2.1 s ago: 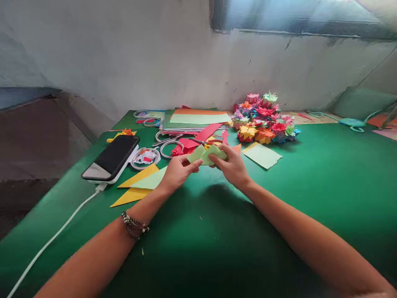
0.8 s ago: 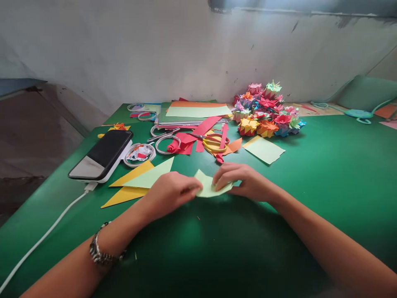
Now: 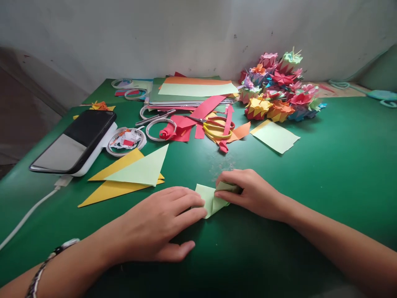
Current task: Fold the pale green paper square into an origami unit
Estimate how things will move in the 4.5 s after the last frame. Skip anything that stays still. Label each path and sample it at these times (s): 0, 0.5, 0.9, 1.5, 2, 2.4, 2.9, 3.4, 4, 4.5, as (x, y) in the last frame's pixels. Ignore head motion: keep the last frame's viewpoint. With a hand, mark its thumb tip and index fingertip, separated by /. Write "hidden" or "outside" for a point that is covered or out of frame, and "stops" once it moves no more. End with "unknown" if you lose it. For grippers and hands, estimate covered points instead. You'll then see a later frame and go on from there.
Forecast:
pale green folded origami paper: (213, 199) (212, 197) (212, 194) (212, 194) (213, 194) (212, 195) (212, 195) (212, 194) (215, 192) (217, 191)
left hand: (193, 239)/(210, 217) (199, 272)/(215, 212) (198, 275)/(217, 215) (198, 276)/(217, 214) (197, 277)/(216, 215) (199, 277)/(215, 215) (199, 272)/(211, 218) (199, 261)/(211, 220) (201, 270)/(218, 211) (206, 276)/(218, 214)
right hand: (216, 193)/(221, 195) (209, 185)/(212, 183) (208, 182)/(215, 181) (208, 178)/(218, 184) (208, 177)/(218, 179) (206, 176)/(218, 178) (207, 176)/(218, 178) (203, 182)/(209, 172) (218, 183)/(217, 177) (221, 185)/(217, 177)

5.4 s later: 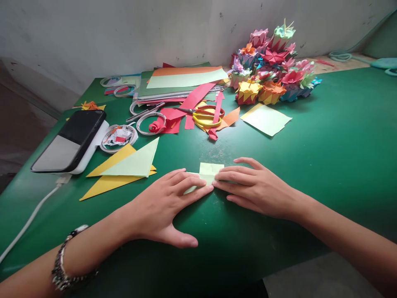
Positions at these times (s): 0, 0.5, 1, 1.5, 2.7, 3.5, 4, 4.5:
pale green folded origami paper: (207, 175) (206, 177) (203, 181) (205, 182) (203, 183) (201, 192) stops
left hand: (198, 248)/(213, 189) (192, 252)/(211, 192) (178, 262)/(201, 205) (189, 238)/(199, 196) (209, 237)/(202, 188) (203, 245)/(194, 189) (199, 243)/(195, 188) (199, 241)/(195, 188)
right hand: (227, 193)/(212, 187) (235, 184)/(220, 178) (225, 180)/(216, 163) (226, 169)/(216, 180) (213, 174)/(199, 170) (218, 200)/(201, 199) stops

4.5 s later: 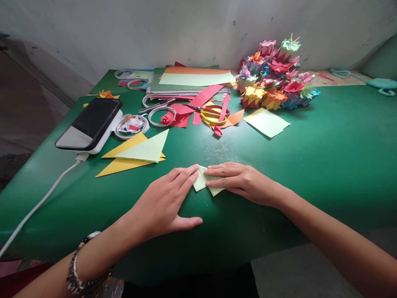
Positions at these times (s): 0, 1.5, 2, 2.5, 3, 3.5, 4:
left hand: (201, 219)/(200, 174) (116, 117)/(81, 88) (105, 105)/(83, 91) (225, 234)/(229, 183) (212, 229)/(212, 175) (209, 230)/(211, 175) (209, 228)/(211, 175)
right hand: (220, 186)/(206, 187) (233, 225)/(209, 192) unknown

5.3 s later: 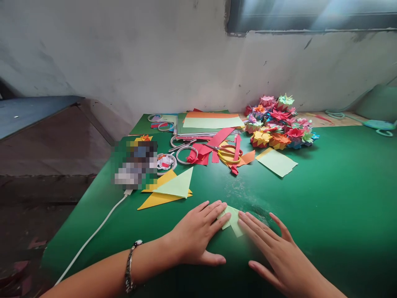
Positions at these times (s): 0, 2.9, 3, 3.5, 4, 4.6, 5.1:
pale green folded origami paper: (233, 219) (235, 220) (244, 238) (230, 199) (213, 176) (218, 175) (219, 175)
right hand: (249, 258)/(237, 223) (249, 238)/(240, 226) (250, 237)/(242, 223) (244, 196)/(236, 195) (224, 170)/(220, 172) (225, 172)/(224, 175) (226, 172)/(225, 175)

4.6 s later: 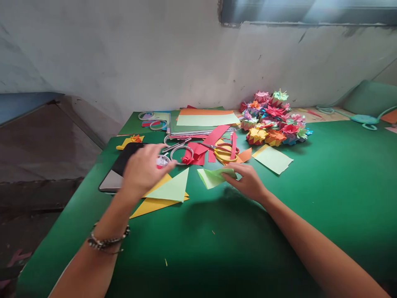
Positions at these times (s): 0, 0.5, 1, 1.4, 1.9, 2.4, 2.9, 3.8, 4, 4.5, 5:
left hand: (175, 163)/(168, 150) (150, 155)/(131, 139) (218, 172)/(210, 151) (209, 173)/(203, 153) (209, 174)/(208, 162) (213, 176)/(210, 161) (213, 175)/(210, 165) stops

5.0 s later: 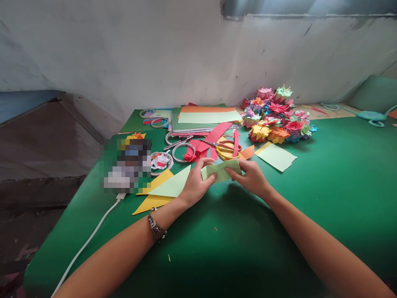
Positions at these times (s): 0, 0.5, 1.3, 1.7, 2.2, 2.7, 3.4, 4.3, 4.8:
left hand: (215, 173)/(214, 162) (216, 174)/(215, 162) (216, 174)/(215, 163) (215, 174)/(215, 163) (216, 175)/(215, 162) (216, 176)/(215, 162) (216, 175)/(214, 163) (158, 148)/(132, 129) (149, 154)/(124, 134)

